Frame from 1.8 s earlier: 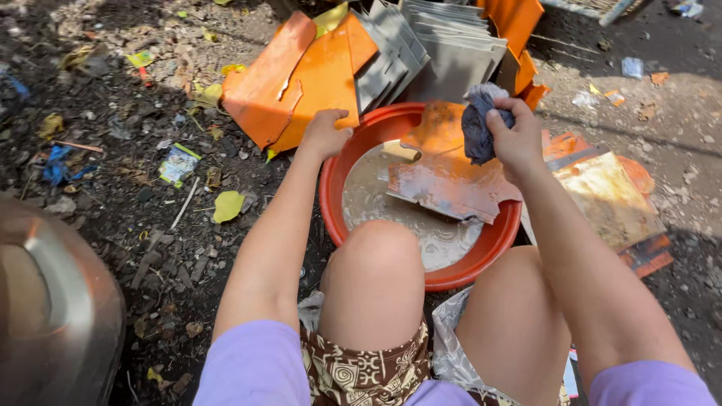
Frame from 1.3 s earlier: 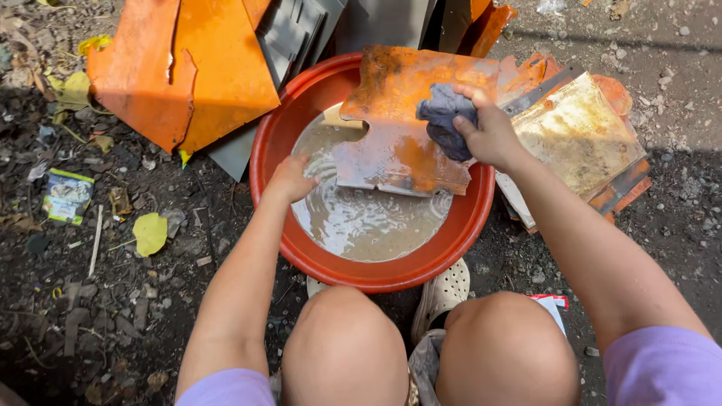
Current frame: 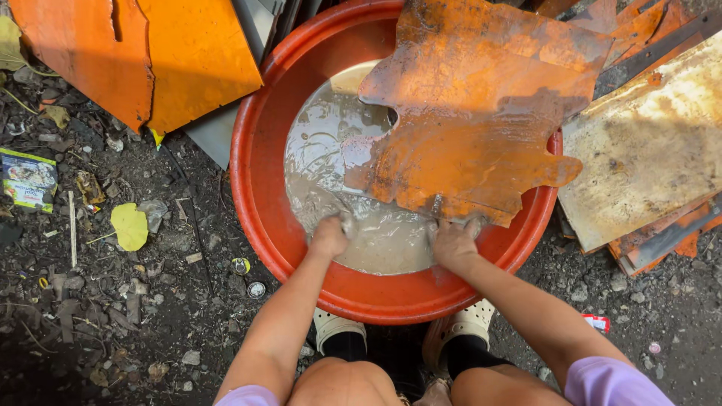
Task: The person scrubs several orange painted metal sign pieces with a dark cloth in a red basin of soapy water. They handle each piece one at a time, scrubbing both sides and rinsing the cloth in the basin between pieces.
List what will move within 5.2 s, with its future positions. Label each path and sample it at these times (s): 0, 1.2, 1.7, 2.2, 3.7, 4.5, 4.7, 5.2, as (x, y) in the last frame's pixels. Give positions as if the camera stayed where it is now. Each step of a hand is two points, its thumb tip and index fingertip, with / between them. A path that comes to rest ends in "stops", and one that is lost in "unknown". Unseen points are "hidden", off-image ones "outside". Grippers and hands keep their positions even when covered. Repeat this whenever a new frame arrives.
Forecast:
dark blue-grey cloth: hidden (391, 176) (380, 171) (369, 173) (331, 195) (398, 142) (404, 139) (390, 50)
left hand: (347, 230)/(346, 216) (434, 213)/(439, 174) (394, 194)/(397, 182) (385, 195)/(386, 186) (355, 172)/(345, 170) (436, 173)/(418, 128) (441, 178)/(423, 124) (410, 61)/(377, 37)
right hand: (433, 242)/(428, 222) (450, 168)/(449, 135) (451, 165)/(445, 137) (449, 165)/(445, 136) (439, 161)/(435, 134) (448, 162)/(444, 132) (447, 170)/(445, 136) (449, 170)/(445, 138)

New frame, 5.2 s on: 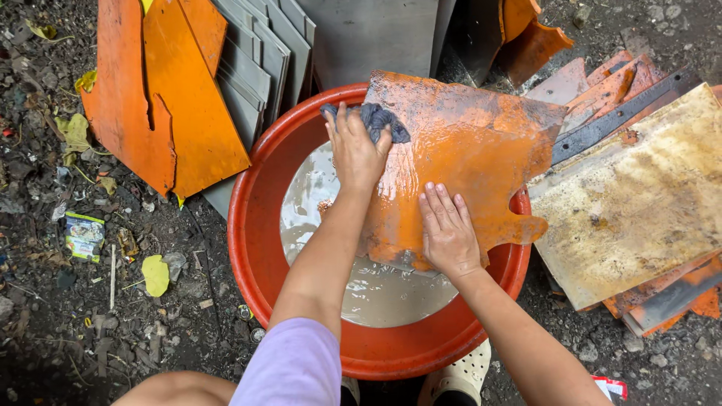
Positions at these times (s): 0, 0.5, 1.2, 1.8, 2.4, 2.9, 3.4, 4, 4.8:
dark blue-grey cloth: (370, 122) (308, 165) (281, 200) (386, 189) (393, 116) (364, 91) (400, 94) (438, 161) (407, 190)
orange metal sheet with notched edges: (446, 169) (425, 179) (428, 179) (431, 178) (438, 177) (438, 175) (437, 173) (428, 167) (417, 168)
left hand: (388, 130)/(358, 112) (311, 163)/(295, 168) (237, 230)/(261, 168) (404, 215)/(396, 191) (410, 125)/(403, 119) (379, 100)/(373, 93) (422, 103)/(418, 95) (449, 178)/(444, 164) (414, 264)/(367, 197)
right hand: (431, 225)/(424, 196) (433, 226)/(419, 201) (435, 225)/(421, 200) (433, 226)/(421, 202) (431, 218)/(420, 191) (429, 221)/(419, 193) (430, 223)/(420, 194) (431, 223)/(421, 200) (404, 202)/(414, 182)

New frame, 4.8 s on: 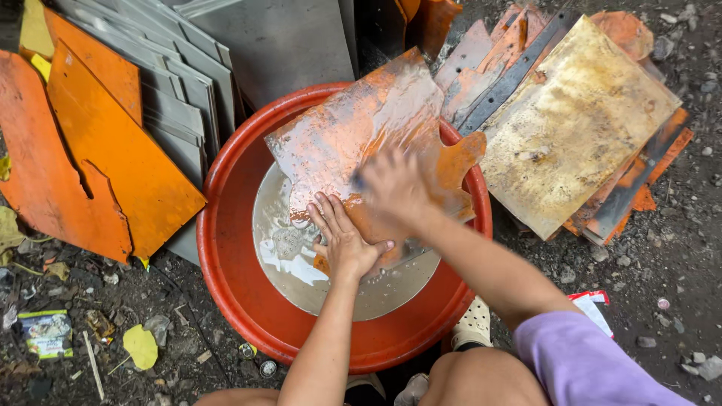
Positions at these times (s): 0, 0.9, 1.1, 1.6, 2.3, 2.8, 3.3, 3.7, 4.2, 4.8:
dark blue-grey cloth: (363, 180) (421, 215) (413, 237) (437, 217) (374, 226) (409, 238) (417, 252) (416, 252) (415, 251) hidden
orange metal sheet with notched edges: (367, 158) (371, 155) (373, 159) (365, 161) (312, 108) (340, 206) (342, 209) (340, 194) (343, 191) (330, 207)
left hand: (392, 247)/(329, 199) (390, 243)/(328, 192) (379, 245)/(317, 202) (305, 226)/(300, 220) (223, 135)/(223, 135) (355, 288)/(370, 270) (376, 311)/(390, 283) (296, 255)/(270, 260) (319, 261)/(323, 267) (279, 276)/(294, 281)
right hand: (365, 193)/(368, 171) (421, 231)/(411, 217) (418, 257)/(404, 244) (435, 211)/(433, 195) (382, 185)/(385, 164) (410, 202)/(416, 182) (440, 265)/(415, 233) (428, 285)/(409, 249) (411, 266)/(413, 230) (400, 278)/(395, 251)

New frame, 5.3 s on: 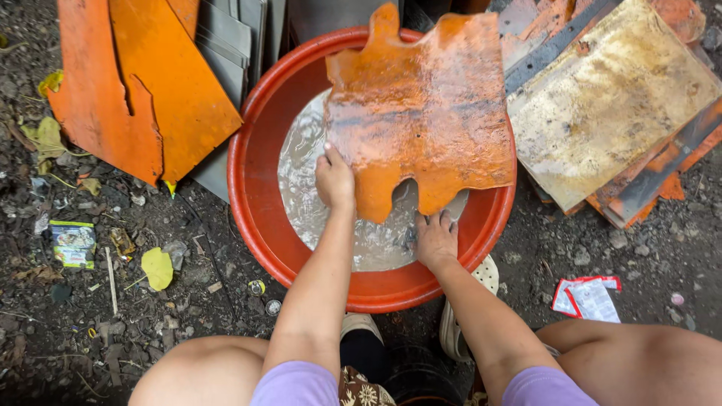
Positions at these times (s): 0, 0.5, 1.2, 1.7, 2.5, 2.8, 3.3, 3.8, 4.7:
dark blue-grey cloth: hidden (375, 244) (347, 134) (396, 121) (452, 106) (418, 110) (452, 96) (496, 104) (426, 83)
orange metal sheet with notched edges: (420, 118) (424, 119) (424, 119) (424, 119) (424, 119) (426, 117) (428, 119) (429, 115) (437, 110)
left hand: (328, 139)/(337, 153) (336, 226)/(342, 228) (314, 97)/(375, 103) (357, 37)/outside (420, 89)/(424, 76) (378, 172)/(327, 124) (383, 164)/(334, 122) (384, 163)/(335, 124) (387, 159)/(337, 124)
right hand: (413, 245)/(419, 211) (366, 255)/(363, 229) (328, 147)/(305, 105) (469, 114)/(456, 69) (488, 56)/(495, 51) (425, 108)/(456, 70) (441, 105)/(449, 74) (480, 115)/(489, 89) (408, 99)/(419, 74)

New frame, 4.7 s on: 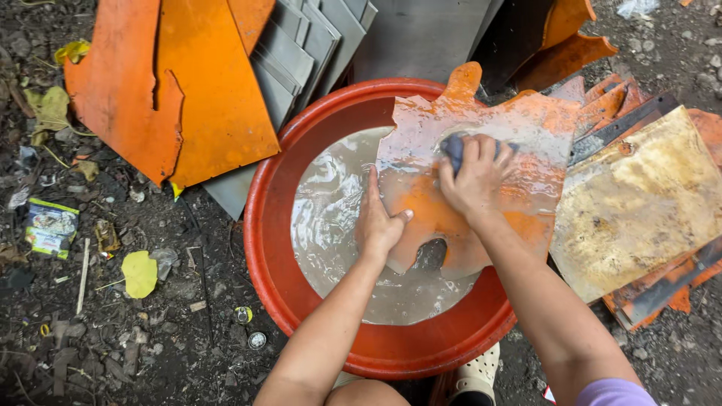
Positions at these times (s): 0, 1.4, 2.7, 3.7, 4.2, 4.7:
dark blue-grey cloth: (468, 150) (535, 223) (510, 149) (455, 161) (543, 118) (453, 109)
right hand: (445, 161)/(463, 140) (594, 190)/(588, 191) (514, 142)/(523, 118) (454, 178)/(446, 157) (538, 120)/(542, 100) (450, 109)/(442, 93)

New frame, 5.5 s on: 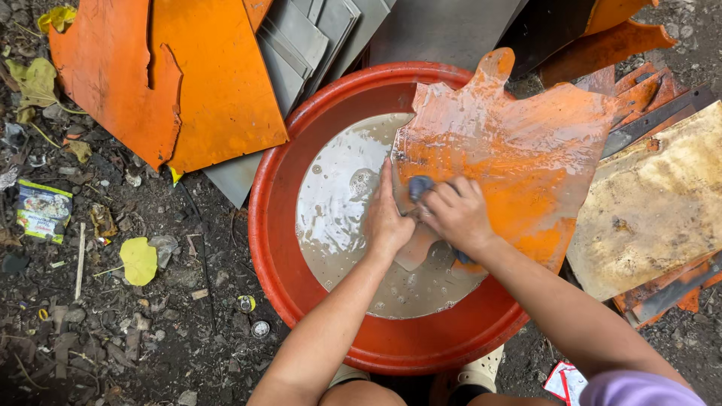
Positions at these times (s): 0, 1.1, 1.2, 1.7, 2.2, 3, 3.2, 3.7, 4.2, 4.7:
dark blue-grey cloth: (429, 194) (484, 170) (492, 170) (489, 160) (499, 170) (502, 110) (532, 118) (464, 192) (482, 197) (426, 137)
orange metal sheet with notched edges: (496, 169) (482, 172) (482, 179) (485, 178) (485, 178) (485, 178) (485, 178) (485, 178) (477, 165) (475, 164)
left hand: (418, 209)/(383, 155) (423, 169)/(424, 122) (463, 154)/(466, 97) (492, 157)/(492, 129) (465, 151)/(493, 106) (455, 30)/(456, 39) (510, 72)/(522, 54) (350, 229)/(348, 214) (508, 230)/(506, 170) (437, 133)/(448, 112)
right hand: (422, 204)/(431, 196) (488, 147)/(498, 120) (498, 121)/(511, 93) (573, 136)/(576, 129) (617, 124)/(623, 117) (696, 69)/(689, 57) (713, 108)/(695, 98) (510, 247)/(502, 235) (541, 219)/(555, 213) (517, 228)/(542, 228)

